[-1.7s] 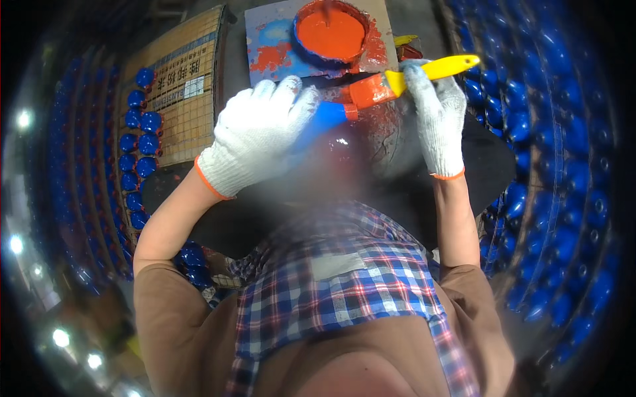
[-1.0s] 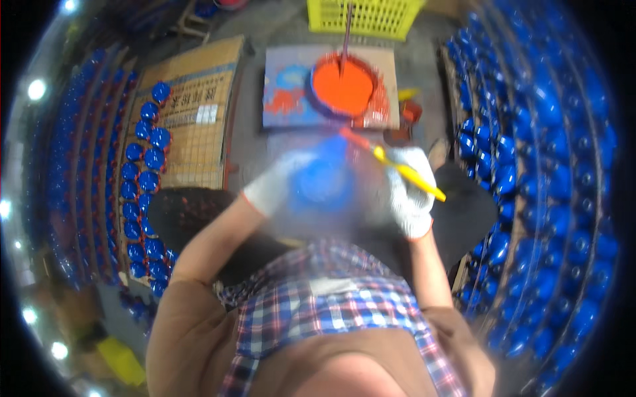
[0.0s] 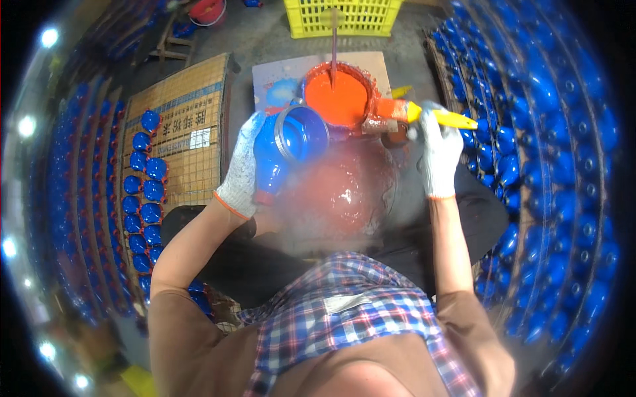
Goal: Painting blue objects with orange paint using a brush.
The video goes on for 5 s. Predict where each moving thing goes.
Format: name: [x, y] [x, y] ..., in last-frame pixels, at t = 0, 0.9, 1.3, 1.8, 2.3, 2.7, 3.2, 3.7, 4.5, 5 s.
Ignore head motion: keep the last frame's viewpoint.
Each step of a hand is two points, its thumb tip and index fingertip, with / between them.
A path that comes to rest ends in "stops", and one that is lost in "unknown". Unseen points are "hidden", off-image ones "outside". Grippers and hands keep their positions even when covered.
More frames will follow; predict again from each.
yellow-handled paintbrush: [421, 114] [403, 109] [387, 110] [411, 128] [386, 97] [417, 139] [397, 154] [376, 153] [415, 100] [415, 122]
blue metal housing with threaded ports: [285, 149] [300, 136] [340, 174] [339, 167] [340, 168] [339, 160] [321, 131] [319, 127] [328, 147] [327, 143]
left hand: [248, 113]/[294, 121] [311, 165]/[286, 104] [325, 195]/[346, 205] [326, 184]/[350, 184] [330, 193]/[352, 200] [326, 188]/[348, 186] [335, 154]/[302, 107] [299, 100]/[320, 101] [337, 169]/[319, 125] [343, 164]/[319, 121]
right hand: [425, 114]/[421, 109] [404, 102]/[403, 103] [388, 98]/[384, 106] [411, 127]/[407, 113] [381, 92]/[375, 90] [410, 141]/[405, 126] [387, 156]/[387, 143] [368, 168]/[369, 155] [421, 90]/[414, 90] [419, 117]/[413, 112]

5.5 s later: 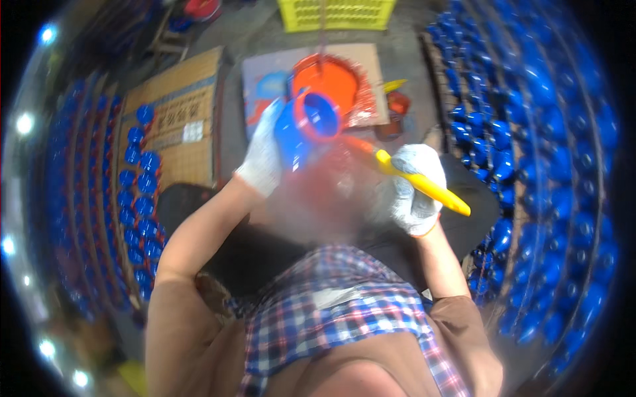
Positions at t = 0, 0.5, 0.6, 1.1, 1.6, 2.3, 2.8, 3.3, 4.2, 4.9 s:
yellow-handled paintbrush: [399, 169] [432, 129] [442, 131] [408, 110] [398, 144] [395, 154] [414, 153] [434, 157] [394, 98] [370, 94]
blue metal housing with threaded ports: [305, 129] [337, 173] [344, 178] [329, 165] [332, 179] [318, 185] [326, 182] [326, 190] [105, 170] [170, 204]
left hand: [274, 97]/[305, 100] [316, 173]/[320, 127] [327, 181]/[328, 132] [316, 177]/[335, 140] [325, 187]/[333, 138] [329, 180]/[339, 159] [318, 168]/[328, 139] [324, 194]/[311, 130] [111, 142]/[129, 126] [184, 193]/[167, 200]
right hand: [386, 176]/[389, 163] [447, 122]/[428, 121] [460, 122]/[441, 123] [405, 105]/[407, 104] [388, 144]/[390, 132] [397, 162]/[399, 148] [417, 163]/[422, 147] [448, 156]/[444, 143] [400, 107]/[401, 93] [373, 105]/[372, 91]

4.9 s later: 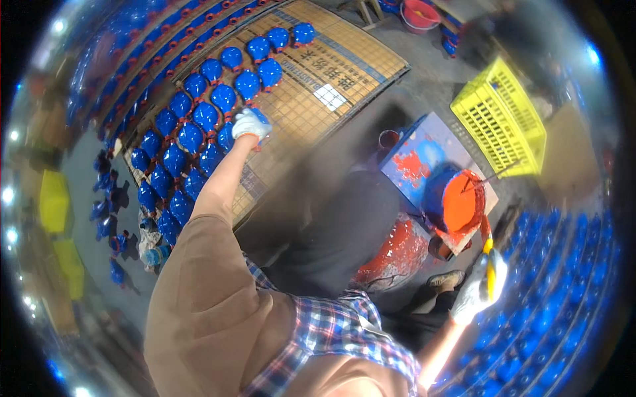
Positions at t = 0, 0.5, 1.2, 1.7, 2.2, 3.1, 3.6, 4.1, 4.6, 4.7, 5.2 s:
yellow-handled paintbrush: [489, 253] [533, 305] hidden hidden [491, 257] [473, 258] [463, 257] [470, 307] [441, 304] [436, 305] [483, 255]
blue metal housing with threaded ports: hidden hidden hidden [564, 320] [445, 240] [432, 247] [415, 273] [427, 274] [426, 252] [422, 242] [421, 253]
left hand: [267, 128]/[245, 114] [286, 141]/[276, 122] [304, 135]/[304, 124] [491, 195]/[502, 180] [454, 202]/[468, 234] [420, 258]/[450, 227] [388, 265]/[403, 291] [409, 283]/[447, 265] [436, 234]/[438, 243] [431, 218]/[434, 232] [413, 267]/[433, 237]
right hand: [484, 260]/[491, 253] [518, 306]/[524, 296] unknown

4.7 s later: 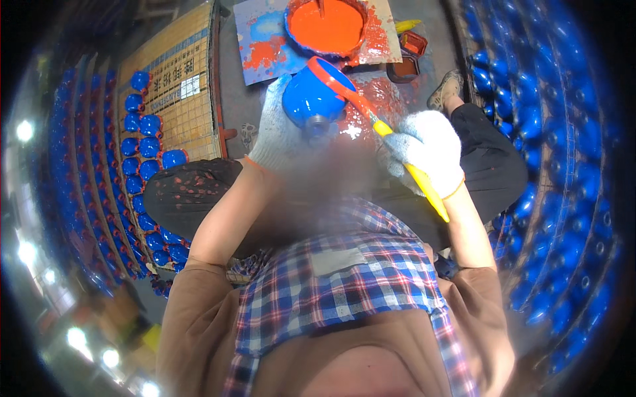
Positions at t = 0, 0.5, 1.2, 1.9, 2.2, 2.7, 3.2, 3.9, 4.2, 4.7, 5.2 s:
yellow-handled paintbrush: [390, 139] [391, 33] [400, 84] [431, 72] [428, 54] [373, 60] [395, 91] [421, 89] [426, 74] [334, 0] [258, 2]
blue metal housing with threaded ports: [316, 96] [313, 110] [315, 137] [306, 96] [314, 115] [324, 124] [309, 134] [252, 99] [163, 72] [139, 80] [172, 72]
left hand: [286, 73]/[320, 74] [323, 128]/[309, 83] [309, 126]/[330, 113] [238, 74]/[303, 57] [299, 71]/[327, 72] [332, 144]/[326, 103] [310, 110]/[322, 94] [285, 145]/[255, 39] [213, 105]/[159, 27] [188, 87]/[143, 57] [208, 99]/[204, 71]
right hand: [388, 155]/[384, 143] [404, 20]/[400, 22] [399, 89]/[395, 74] [443, 82]/[444, 65] [436, 47]/[431, 41] [365, 57]/[368, 51] [397, 96]/[397, 82] [432, 97]/[432, 79] [439, 81]/[439, 67] outside [260, 9]/outside

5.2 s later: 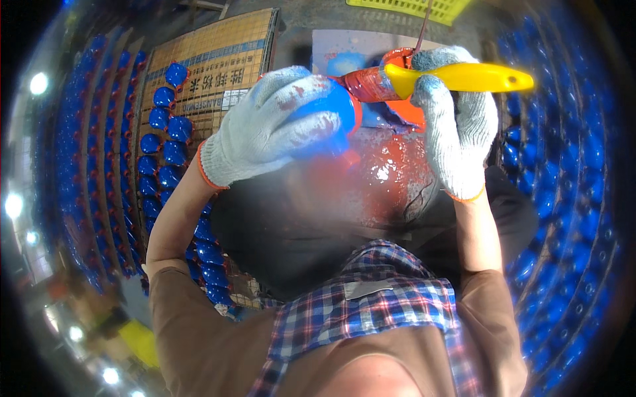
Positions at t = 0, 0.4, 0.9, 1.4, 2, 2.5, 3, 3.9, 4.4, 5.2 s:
yellow-handled paintbrush: [422, 80] [393, 130] [375, 115] [451, 104] [485, 96] hidden hidden [481, 117] [444, 104] [473, 139]
blue metal housing with threaded ports: [320, 117] [293, 103] [243, 95] [202, 100] [192, 101] stops
blue metal housing with threaded ports: hidden hidden hidden hidden hidden hidden hidden [386, 139] [351, 144] [413, 194]
left hand: [307, 140]/[335, 120] [308, 129]/[289, 76] [259, 101]/[234, 83] [213, 92]/[199, 101] [204, 129]/[201, 128] [252, 141]/[243, 132] [235, 126]/[233, 120] [351, 100]/[406, 115] [315, 114]/[353, 120] [382, 206]/[411, 222]
right hand: [421, 88]/[422, 61] [378, 132]/[379, 115] [371, 120]/[374, 106] [453, 106]/[458, 101] [476, 117]/[478, 98] unknown

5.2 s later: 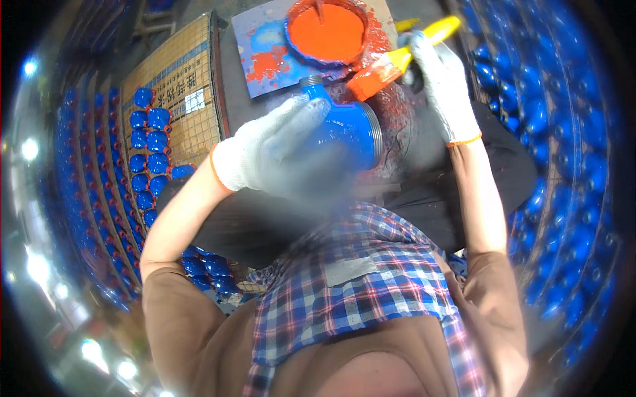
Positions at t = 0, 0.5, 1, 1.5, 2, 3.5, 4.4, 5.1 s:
yellow-handled paintbrush: [402, 59] [422, 77] [405, 136] [441, 69] [368, 55] [402, 44] [401, 83] [427, 73]
blue metal housing with threaded ports: [340, 136] [335, 133] [325, 109] [318, 101] [324, 120] [328, 128] [306, 117] [199, 73]
left hand: [314, 159]/[337, 167] [318, 155]/[336, 139] [305, 88]/[328, 84] [311, 87]/[322, 67] [324, 142]/[322, 95] [338, 103]/[341, 97] [296, 108]/[331, 100] [233, 120]/[170, 32]
right hand: [414, 42]/[399, 47] [413, 76]/[415, 51] [396, 152]/[397, 134] [427, 75]/[431, 54] [370, 39]/[375, 40] [404, 31]/[404, 31] [407, 91]/[407, 76] [440, 78]/[439, 64]

